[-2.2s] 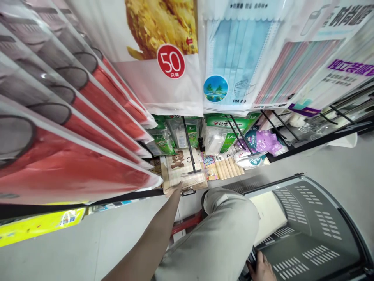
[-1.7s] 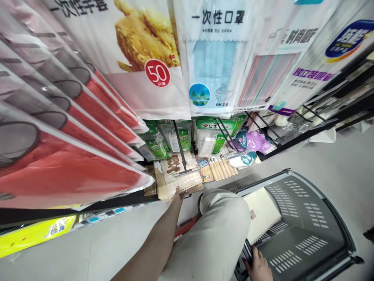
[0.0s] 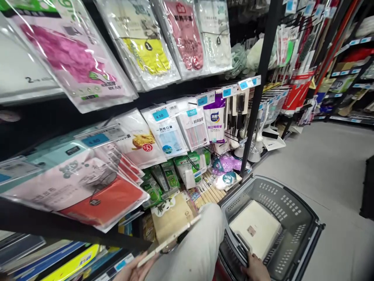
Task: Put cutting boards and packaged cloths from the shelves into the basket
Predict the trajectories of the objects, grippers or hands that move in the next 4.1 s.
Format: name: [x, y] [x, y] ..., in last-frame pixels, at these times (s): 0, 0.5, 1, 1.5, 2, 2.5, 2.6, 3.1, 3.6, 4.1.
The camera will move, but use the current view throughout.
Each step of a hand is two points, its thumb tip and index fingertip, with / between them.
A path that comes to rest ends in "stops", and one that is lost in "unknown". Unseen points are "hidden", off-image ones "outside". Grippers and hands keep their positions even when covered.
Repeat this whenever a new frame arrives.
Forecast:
bear-print checkered cutting board: [169, 241] [194, 244] [234, 248] [261, 241] [257, 240] [258, 236] [258, 236] [257, 237] [256, 238] [256, 239]
right hand: [246, 267]/[246, 254] [233, 240]/[229, 255] [285, 265]/[286, 242] [290, 259]/[289, 252] [280, 251]/[281, 249] [280, 248]/[283, 246] [280, 248]/[283, 247] [279, 249]/[281, 247] [278, 248]/[280, 247] [277, 248]/[278, 246]

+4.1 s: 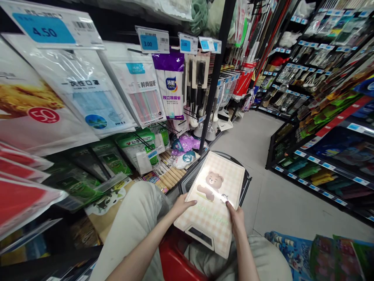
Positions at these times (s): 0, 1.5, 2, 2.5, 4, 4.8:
left hand: [197, 202]/[196, 198] [190, 190]/[198, 196] [193, 197]/[200, 200] [197, 208]/[198, 201] stops

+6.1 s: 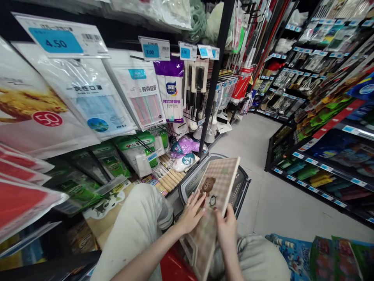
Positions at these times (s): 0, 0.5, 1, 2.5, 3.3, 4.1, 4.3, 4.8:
bear-print checkered cutting board: [209, 212] [179, 208] [194, 214] [209, 207] stops
right hand: [217, 207]/[218, 204] [184, 218]/[184, 205] [218, 213]/[219, 206] [227, 211]/[232, 201] stops

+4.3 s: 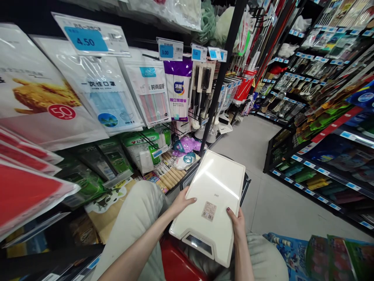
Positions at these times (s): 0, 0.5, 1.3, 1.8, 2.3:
bear-print checkered cutting board: [210, 205] [210, 205] [210, 204] [207, 209] [207, 215]
left hand: [197, 199]/[196, 190] [197, 198]/[196, 189] [197, 198]/[193, 192] [196, 200]/[193, 195] [191, 206]/[192, 203]
right hand: [228, 208]/[232, 199] [228, 209]/[232, 199] [227, 208]/[231, 199] [226, 208]/[227, 205] [221, 218]/[223, 221]

